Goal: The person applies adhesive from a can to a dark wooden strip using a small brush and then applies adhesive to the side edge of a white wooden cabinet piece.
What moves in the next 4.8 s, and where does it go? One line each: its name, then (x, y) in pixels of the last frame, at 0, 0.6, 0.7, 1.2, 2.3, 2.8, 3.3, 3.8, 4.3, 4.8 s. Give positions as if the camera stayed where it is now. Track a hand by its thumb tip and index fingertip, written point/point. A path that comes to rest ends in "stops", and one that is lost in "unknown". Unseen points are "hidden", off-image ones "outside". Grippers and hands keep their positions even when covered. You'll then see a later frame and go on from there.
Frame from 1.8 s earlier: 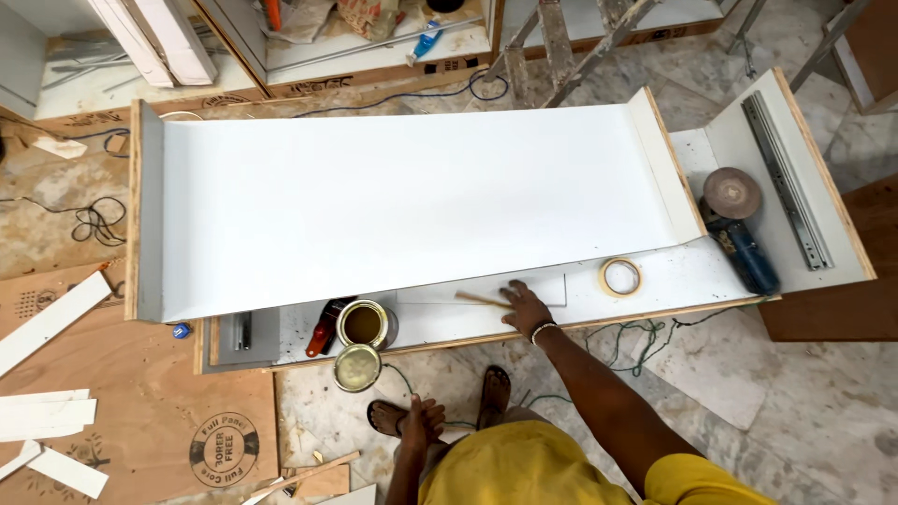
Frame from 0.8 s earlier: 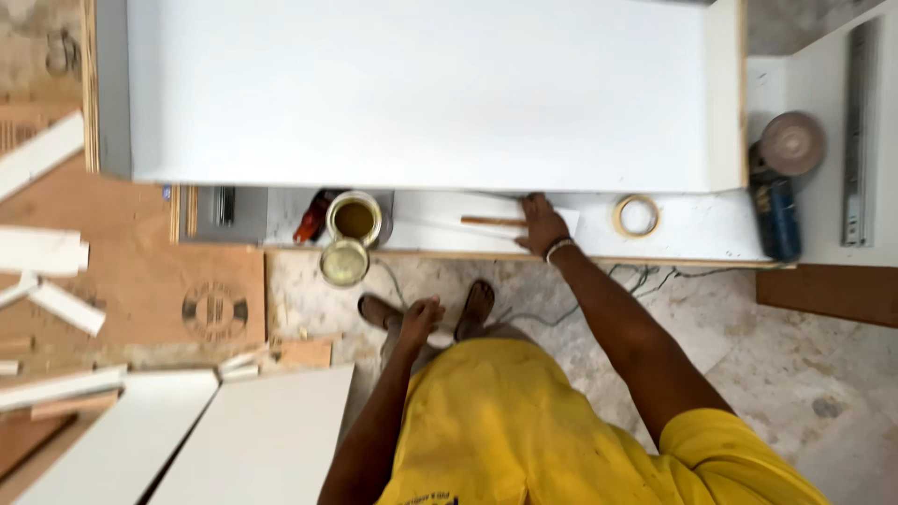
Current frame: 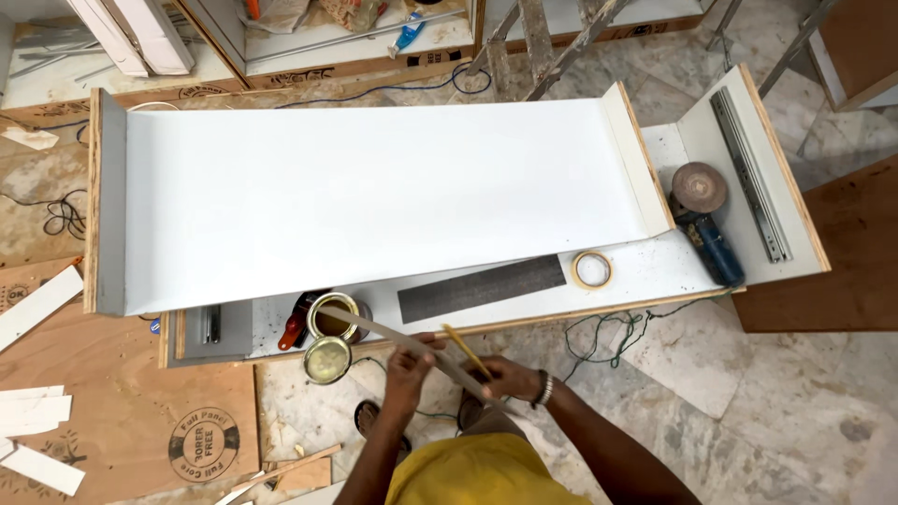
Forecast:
dark grey laminate strip: (418, 346) (356, 380) (363, 358) (175, 432) (180, 354) (103, 428) (135, 462) (142, 395) (132, 344) (177, 314)
small yellow glue brush: (469, 352) (334, 400) (313, 410) outside outside outside (106, 504) (191, 481) (193, 351) (287, 327)
left hand: (431, 352)/(432, 343) (350, 408)/(350, 409) (337, 426)/(333, 432) outside/(68, 459) (57, 401)/(84, 403) (86, 433)/(100, 415) (130, 476)/(135, 447) (125, 387)/(146, 385) (116, 340)/(130, 332) (147, 324)/(169, 323)
right hand: (485, 390)/(460, 372) (360, 351)/(366, 344) (362, 336)/(370, 337) (174, 438)/(202, 408) (199, 319)/(239, 287) (313, 406)/(297, 397) (189, 368)/(204, 350) (358, 463)/(372, 460) (344, 374)/(352, 364) (379, 332)/(385, 331)

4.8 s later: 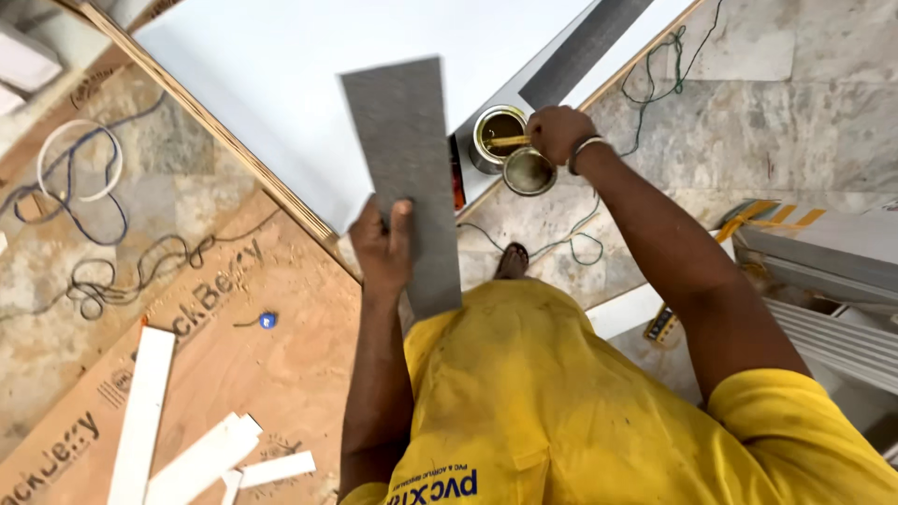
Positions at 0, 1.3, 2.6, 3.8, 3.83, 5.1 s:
dark grey laminate strip: (413, 189) (443, 158) (460, 161) (463, 166) (461, 166) (437, 169)
small yellow glue brush: (516, 140) (536, 150) (539, 101) (500, 105) (499, 108) (468, 83)
left hand: (405, 206)/(407, 206) (436, 168)/(430, 190) (451, 168)/(453, 176) (454, 185)/(458, 177) (453, 185)/(457, 177) (424, 194)/(430, 188)
right hand: (535, 145)/(537, 143) (562, 174)/(553, 173) (559, 139)/(534, 134) (540, 136)/(525, 140) (539, 139)/(524, 144) (512, 118)/(506, 103)

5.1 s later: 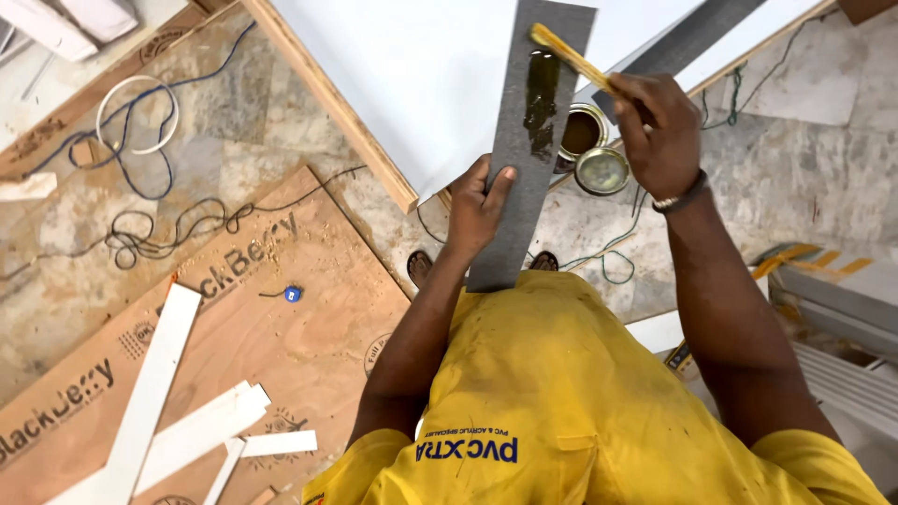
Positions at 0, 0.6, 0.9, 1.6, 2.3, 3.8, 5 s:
dark grey laminate strip: (526, 147) (532, 153) (528, 154) (551, 157) (547, 156) (535, 132) (538, 129)
small yellow glue brush: (578, 62) (584, 72) (569, 159) (623, 51) (623, 81) (627, 36) outside
left hand: (511, 170)/(514, 166) (518, 169)/(506, 186) (515, 169)/(518, 172) (536, 180)/(533, 189) (532, 178)/(527, 188) (519, 151)/(518, 161) (517, 148)/(517, 154)
right hand: (617, 102)/(613, 86) (622, 123)/(617, 103) (611, 188)/(610, 176) (672, 76)/(672, 77) (666, 114)/(671, 112) (673, 61)/(679, 70) (692, 17)/(694, 23)

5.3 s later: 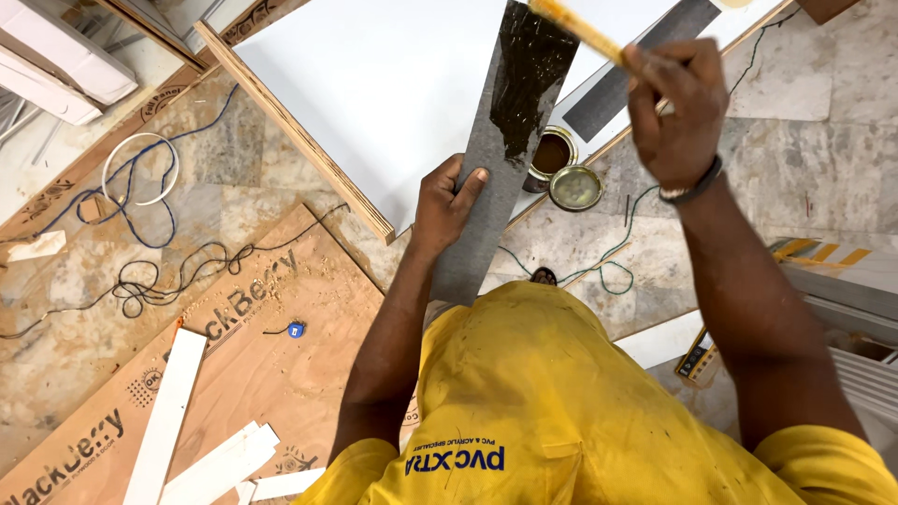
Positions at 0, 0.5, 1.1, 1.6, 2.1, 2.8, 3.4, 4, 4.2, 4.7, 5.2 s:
dark grey laminate strip: (498, 151) (502, 151) (498, 152) (481, 148) (502, 146) (485, 162) (507, 173) (506, 165) (507, 167) (486, 167) (498, 176)
small yellow glue brush: (582, 31) (530, 96) (501, 137) (537, 139) (562, 66) (541, 174) (540, 137) (525, 135) (493, 172) (523, 214) (505, 177)
left hand: (484, 171)/(486, 176) (489, 172)/(484, 184) (487, 164)/(488, 164) (472, 158)/(476, 162) (491, 162)/(493, 161) (477, 170)/(483, 173) (502, 205)/(502, 195) (498, 202)/(499, 189) (497, 203)/(498, 198) (481, 204)/(484, 197) (487, 216)/(491, 207)
right hand: (636, 61)/(628, 50) (577, 125)/(567, 117) (555, 158)/(542, 149) (580, 164)/(579, 161) (614, 102)/(602, 92) (582, 198)/(575, 189) (578, 171)/(569, 156) (561, 175)/(554, 160) (536, 200)/(525, 184) (562, 236)/(553, 222) (550, 205)/(540, 191)

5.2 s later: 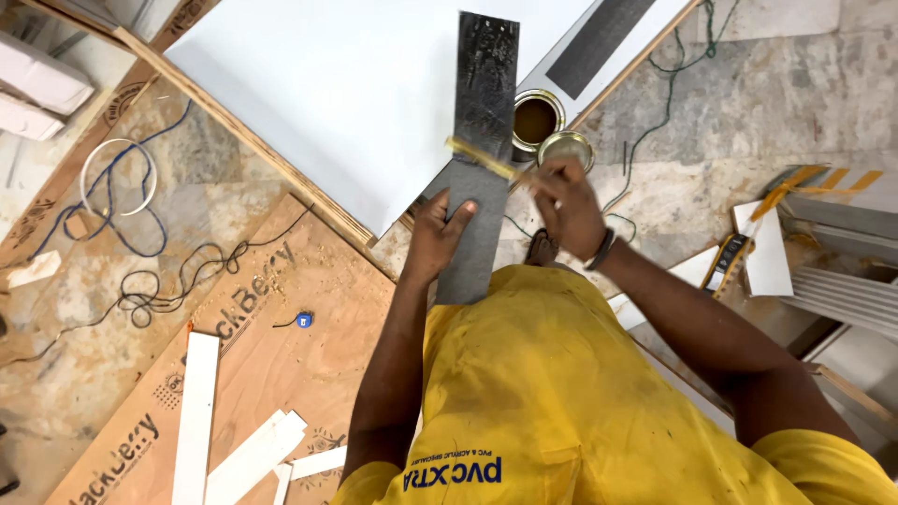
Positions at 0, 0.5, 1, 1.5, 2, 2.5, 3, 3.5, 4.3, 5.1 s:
dark grey laminate strip: (480, 159) (465, 150) (467, 155) (479, 178) (490, 147) (498, 128) (511, 110) (521, 113) stops
small yellow glue brush: (487, 160) (576, 120) (563, 117) (573, 114) (569, 115) (574, 104) (534, 83) (552, 118) (545, 45) (535, 116)
left hand: (473, 204)/(476, 193) (459, 191)/(464, 183) (472, 197)/(472, 185) (485, 210)/(484, 203) (491, 183)/(494, 182) (509, 161)/(509, 160) (520, 150)/(516, 143) (536, 170)/(525, 153) (542, 178)/(535, 161) (534, 176)/(526, 159)
right hand: (538, 185)/(526, 172) (614, 119)/(608, 119) (587, 126)/(588, 119) (607, 128)/(596, 131) (608, 135)/(598, 141) (612, 126)/(595, 131) (582, 106)/(565, 92) (603, 128)/(579, 122) (601, 63)/(586, 51) (591, 117)/(574, 111)

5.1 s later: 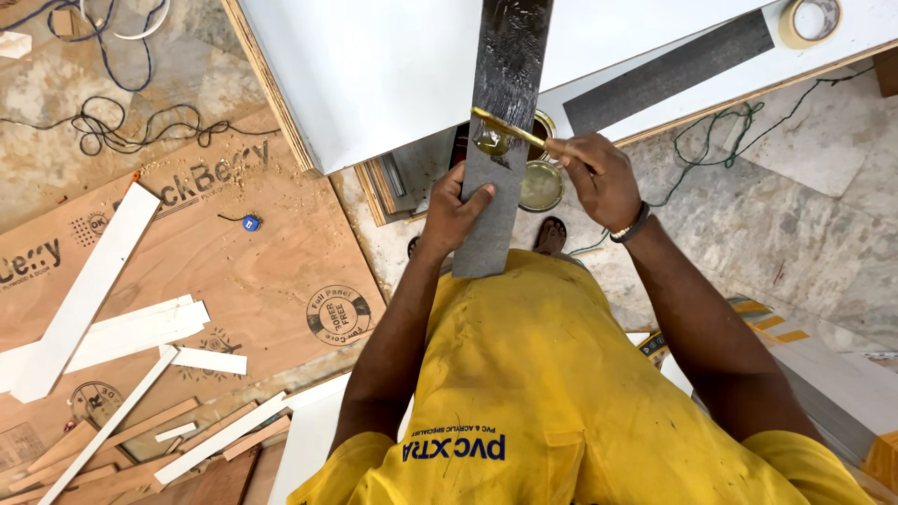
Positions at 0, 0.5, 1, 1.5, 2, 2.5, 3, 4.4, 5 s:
dark grey laminate strip: (501, 123) (497, 123) (500, 125) (488, 121) (470, 124) (484, 118) (474, 117) (478, 89) (496, 89)
small yellow glue brush: (512, 130) (503, 125) (506, 115) (517, 123) (535, 109) (496, 128) (509, 149) (523, 180) (486, 137)
left hand: (491, 187)/(492, 168) (489, 186)/(489, 168) (492, 188)/(493, 170) (483, 185)/(485, 169) (475, 203)/(474, 186) (489, 193)/(487, 168) (475, 186)/(480, 170) (473, 178)/(475, 150) (494, 180)/(497, 160)
right hand: (561, 157)/(548, 144) (547, 159)/(536, 143) (551, 152)/(541, 137) (554, 164)/(546, 148) (576, 149)/(565, 137) (542, 155)/(532, 142) (551, 181)/(544, 167) (568, 201)/(558, 189) (535, 169)/(525, 153)

